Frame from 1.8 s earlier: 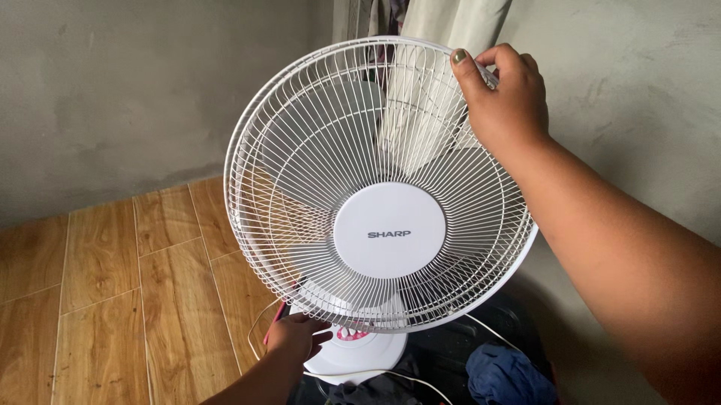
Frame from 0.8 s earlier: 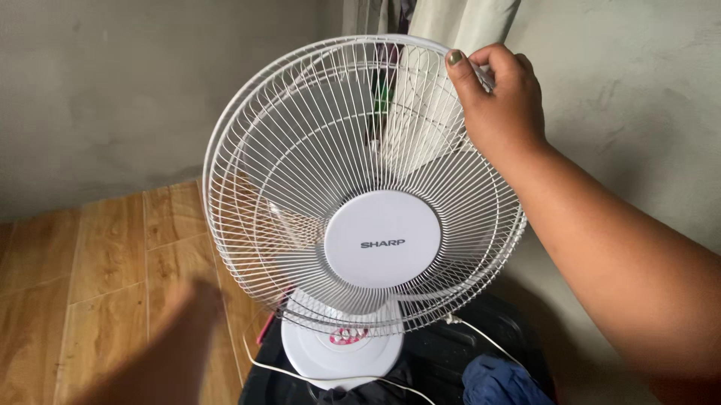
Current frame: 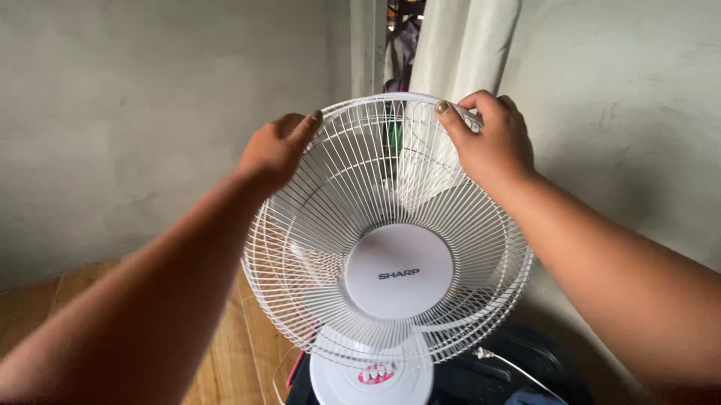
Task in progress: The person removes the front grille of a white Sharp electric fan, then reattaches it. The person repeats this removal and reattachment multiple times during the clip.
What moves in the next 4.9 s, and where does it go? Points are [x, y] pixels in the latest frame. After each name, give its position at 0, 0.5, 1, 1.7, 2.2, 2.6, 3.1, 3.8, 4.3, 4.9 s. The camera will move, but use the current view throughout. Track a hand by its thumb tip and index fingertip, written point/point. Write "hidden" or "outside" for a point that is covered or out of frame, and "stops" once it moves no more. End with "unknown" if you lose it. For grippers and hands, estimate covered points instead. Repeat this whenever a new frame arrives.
white wire front fan grille with Sharp logo: [398, 261] [403, 263] [403, 266] [411, 266] [397, 260] [392, 266] [392, 274] [383, 282] [382, 327] [306, 371]
white plastic grille retaining ring: [388, 211] [396, 209] [393, 205] [400, 197] [401, 199] [396, 214] [395, 220] [397, 235] [406, 268] [402, 241]
left hand: [316, 114]/[307, 122] [361, 189]/[316, 114] [342, 101]/[336, 106] [295, 133]/[293, 139] [271, 143]/[270, 139] [253, 174]/[262, 186] [229, 212]/[242, 226] [278, 196]/[257, 175] [399, 219]/[357, 159] [285, 198]/[277, 207]
right hand: [439, 112]/[464, 117] [442, 111]/[477, 119] [445, 107]/[480, 116] [442, 104]/[472, 122] [439, 95]/[461, 124] [430, 98]/[450, 135] [435, 99]/[467, 133] [443, 127]/[466, 168] [424, 160]/[446, 193] [424, 98]/[410, 88]

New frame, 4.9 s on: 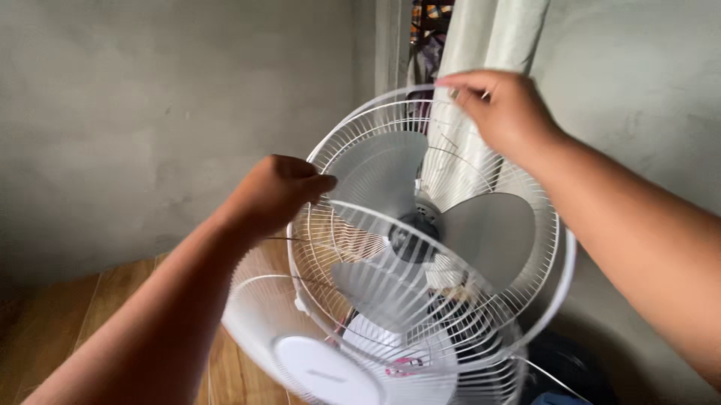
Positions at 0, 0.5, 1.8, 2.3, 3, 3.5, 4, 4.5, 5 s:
white wire front fan grille with Sharp logo: [344, 343] [253, 339] [269, 344] [279, 347] [275, 348] [278, 352] [284, 367] [292, 365] [277, 365]
white plastic grille retaining ring: [431, 228] [426, 228] [417, 223] [412, 238] [415, 227] [419, 227] [412, 218] [408, 211] [419, 206]
left hand: [328, 184]/[318, 193] [287, 216]/[277, 202] [282, 231]/[280, 232] [273, 223]/[274, 233] [276, 218]/[275, 225] [277, 222]/[277, 228] [283, 246]/[279, 258] [288, 249]/[282, 260] [270, 253]/[260, 259]
right hand: [457, 96]/[444, 87] [453, 91]/[448, 87] [478, 109]/[462, 104] [450, 142]/[446, 124] [456, 121]/[462, 108] [492, 139]/[490, 127] [537, 222]/[531, 204] [521, 271]/[518, 269] [471, 334]/[461, 327]

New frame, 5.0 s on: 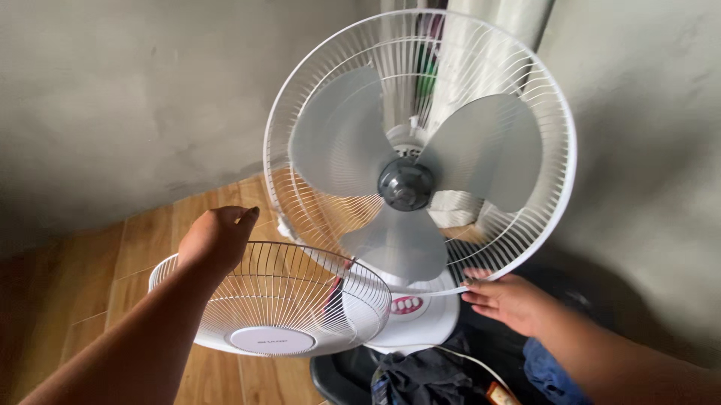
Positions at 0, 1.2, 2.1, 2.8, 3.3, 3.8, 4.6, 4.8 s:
white wire front fan grille with Sharp logo: [272, 318] [275, 298] [276, 301] [293, 326] [294, 324] [292, 324] [290, 321] [287, 318]
white plastic grille retaining ring: [420, 153] [460, 144] [451, 147] [448, 147] [454, 148] [451, 146] [441, 144] [444, 145]
left hand: [255, 212]/[249, 217] [298, 259]/[298, 235] [306, 242]/[310, 244] [314, 252]/[316, 248] [320, 252]/[319, 253] [318, 253]/[317, 255] [309, 240]/[307, 255] [304, 237]/[302, 243]
right hand: [473, 284]/[464, 276] [381, 284]/[381, 285] [383, 282]/[387, 284] [378, 283]/[380, 285] [365, 281]/[364, 282] [366, 279]/[364, 284] [358, 276]/[358, 281] [360, 276]/[359, 281]

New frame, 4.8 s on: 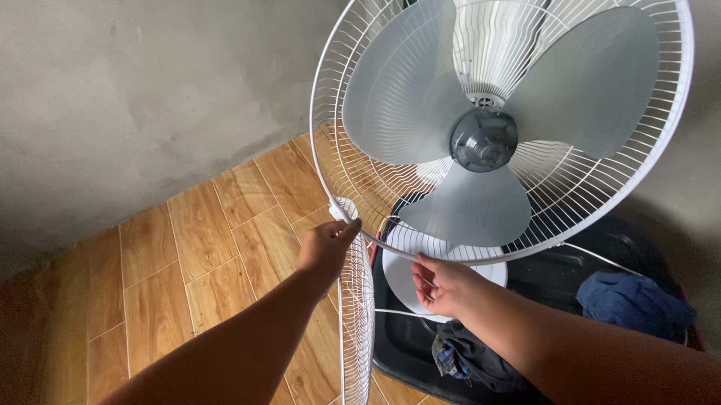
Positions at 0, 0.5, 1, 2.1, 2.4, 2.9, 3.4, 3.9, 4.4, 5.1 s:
white wire front fan grille with Sharp logo: [356, 311] [355, 302] [352, 308] [346, 308] [347, 314] [362, 327] [364, 319] [352, 313] [312, 281] [321, 265]
white plastic grille retaining ring: [501, 101] [505, 108] [500, 106] [497, 105] [492, 105] [460, 106] [456, 106] [456, 108] [462, 138] [477, 144]
left hand: [360, 222]/[351, 229] [354, 218]/[340, 231] [350, 218]/[338, 217] [328, 216]/[337, 219] [338, 253]/[323, 237] [353, 266]/[361, 252] [355, 259]/[354, 250] [333, 256]/[330, 248] [288, 185]/[285, 186] [324, 160]/[308, 160]
right hand: [417, 255]/[416, 260] [419, 259]/[418, 263] [419, 258]/[419, 263] [416, 259]/[412, 261] [455, 263]/[452, 269] [509, 260]/[506, 258] [562, 210]/[556, 215] [614, 150]/[616, 148] [650, 103]/[648, 96] [642, 29]/[651, 5]

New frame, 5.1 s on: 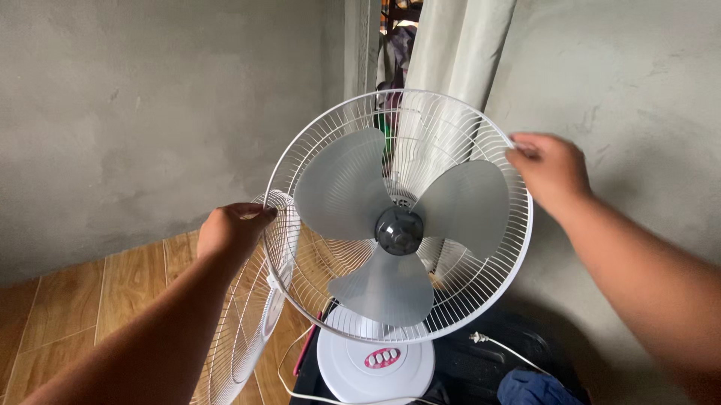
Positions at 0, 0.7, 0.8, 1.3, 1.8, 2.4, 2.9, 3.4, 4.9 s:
white wire front fan grille with Sharp logo: [255, 304] [260, 300] [258, 301] [251, 295] [247, 289] [257, 280] [253, 267] [262, 311] [212, 385]
white plastic grille retaining ring: [398, 216] [403, 220] [404, 220] [403, 222] [408, 221] [411, 222] [410, 223] [409, 220] [446, 208]
left hand: [274, 211]/[263, 210] [278, 214]/[266, 215] [277, 214]/[265, 214] [265, 202]/[261, 199] [276, 204]/[267, 203] [283, 204]/[270, 203] [284, 206]/[270, 209] [278, 240]/[273, 232] [206, 217]/[162, 246]
right hand: [509, 154]/[515, 140] [441, 107]/[442, 91] [427, 101]/[427, 93] [377, 111]/[370, 96] [322, 125]/[320, 121] [310, 138]/[307, 136] [311, 139]/[308, 137] [309, 137]/[310, 134] [311, 222]/[300, 215]

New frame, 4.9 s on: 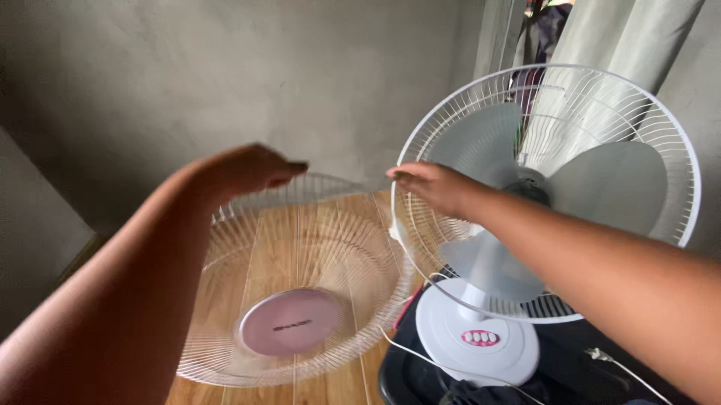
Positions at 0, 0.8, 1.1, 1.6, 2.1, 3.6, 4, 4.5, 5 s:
white wire front fan grille with Sharp logo: [293, 304] [516, 210] [519, 199] [510, 209] [507, 214] [503, 212] [504, 209] [507, 210] [510, 210]
white plastic grille retaining ring: [545, 194] [497, 203] [497, 203] [497, 203] [497, 203] [503, 195] [504, 196] [507, 196] [511, 196]
left hand: [305, 167]/[271, 186] [342, 102]/[364, 126] [370, 94]/[377, 98] [378, 116]/[380, 121] [384, 119]/[386, 124] [391, 117]/[387, 117] [409, 117]/[385, 116] [413, 116]/[390, 114] [419, 119]/[395, 104]
right hand: [392, 183]/[383, 177] outside outside [703, 88]/[686, 113] [689, 102]/[675, 123] [664, 97]/[656, 116] [662, 93]/[655, 104] [617, 116]/[652, 116] [623, 111]/[659, 106]

